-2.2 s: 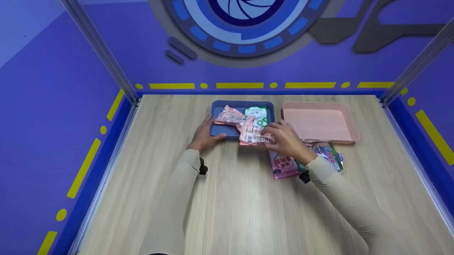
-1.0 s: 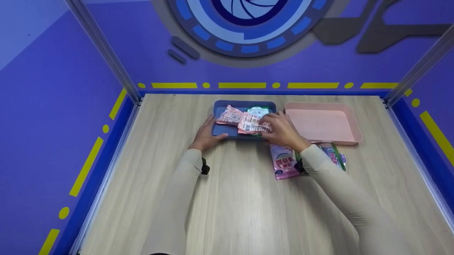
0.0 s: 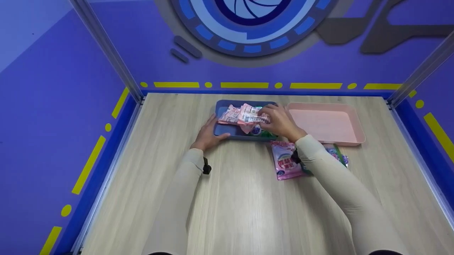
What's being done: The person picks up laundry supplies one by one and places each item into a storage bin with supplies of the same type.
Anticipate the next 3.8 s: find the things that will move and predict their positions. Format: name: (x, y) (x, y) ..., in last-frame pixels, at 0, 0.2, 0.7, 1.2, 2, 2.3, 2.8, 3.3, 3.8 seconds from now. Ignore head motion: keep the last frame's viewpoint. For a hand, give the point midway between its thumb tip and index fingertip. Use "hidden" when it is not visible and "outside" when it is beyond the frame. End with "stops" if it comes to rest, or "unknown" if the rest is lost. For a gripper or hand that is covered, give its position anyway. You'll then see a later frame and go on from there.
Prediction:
pale pink wrapped soap bar: (255, 115) (254, 114) (253, 112) (252, 111) (251, 110) (249, 110) (247, 112) (243, 113) (243, 114)
right hand: (260, 123) (260, 122) (259, 121) (256, 120) (254, 117) (253, 118) (251, 119) (248, 121) (246, 121)

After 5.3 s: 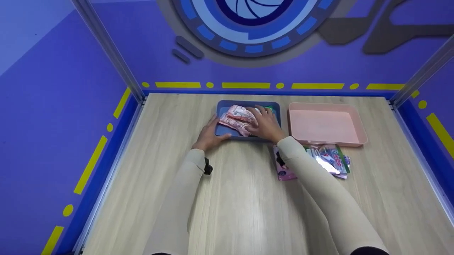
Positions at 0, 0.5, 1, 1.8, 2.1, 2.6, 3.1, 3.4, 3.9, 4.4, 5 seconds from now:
right hand: (248, 121) (256, 125) (264, 133) (270, 146) (273, 151) (276, 156) (277, 159) stops

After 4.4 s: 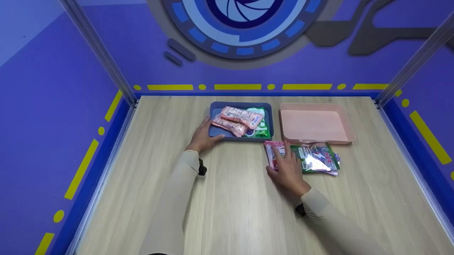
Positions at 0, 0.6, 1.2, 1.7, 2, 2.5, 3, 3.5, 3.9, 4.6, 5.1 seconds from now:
bright pink laundry pouch: (276, 155) (277, 155) (277, 155) (276, 155) (275, 155) (274, 154) (272, 154) (271, 153) (268, 151) (270, 148) (271, 145)

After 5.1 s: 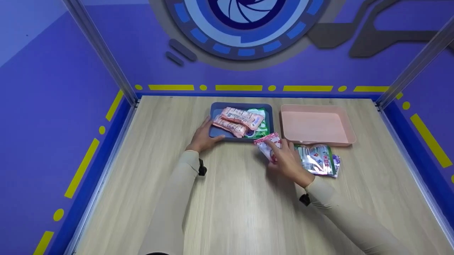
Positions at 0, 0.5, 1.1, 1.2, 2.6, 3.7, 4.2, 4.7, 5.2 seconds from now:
bright pink laundry pouch: (271, 147) (273, 142) (271, 136) (271, 134) (268, 127) (267, 123) (265, 121) (262, 119) (258, 117)
right hand: (268, 155) (270, 150) (269, 144) (269, 142) (267, 135) (268, 131) (266, 129) (262, 127) (260, 124)

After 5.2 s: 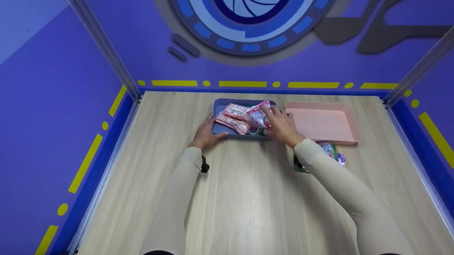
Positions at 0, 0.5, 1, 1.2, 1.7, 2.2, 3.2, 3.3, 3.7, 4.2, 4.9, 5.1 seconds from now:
bright pink laundry pouch: (262, 114) (259, 113) (256, 112) (255, 111) (253, 109) (254, 108) (252, 110) (252, 110) (251, 110) (251, 111) stops
right hand: (264, 121) (262, 119) (259, 118) (257, 117) (255, 115) (255, 114) (257, 115) (257, 115) (257, 116) (256, 116) (258, 117) (263, 118)

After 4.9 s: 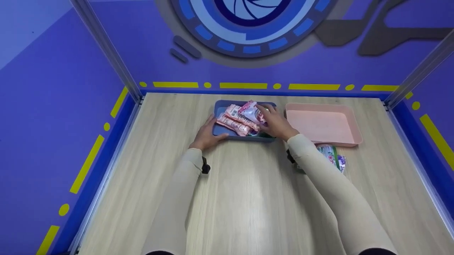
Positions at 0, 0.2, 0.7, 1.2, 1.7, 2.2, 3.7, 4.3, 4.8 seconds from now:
shiny green and silver pouch: (327, 155) (327, 155) (327, 155) (327, 155) (327, 155) (327, 155) (328, 165) (332, 167) (335, 167)
left hand: (225, 128) (225, 128) (228, 127) (246, 125) (264, 126) (280, 130) (295, 134) stops
right hand: (259, 118) (263, 120) (276, 127) (289, 138) (298, 149) (305, 157) (315, 168) (317, 172) (319, 174)

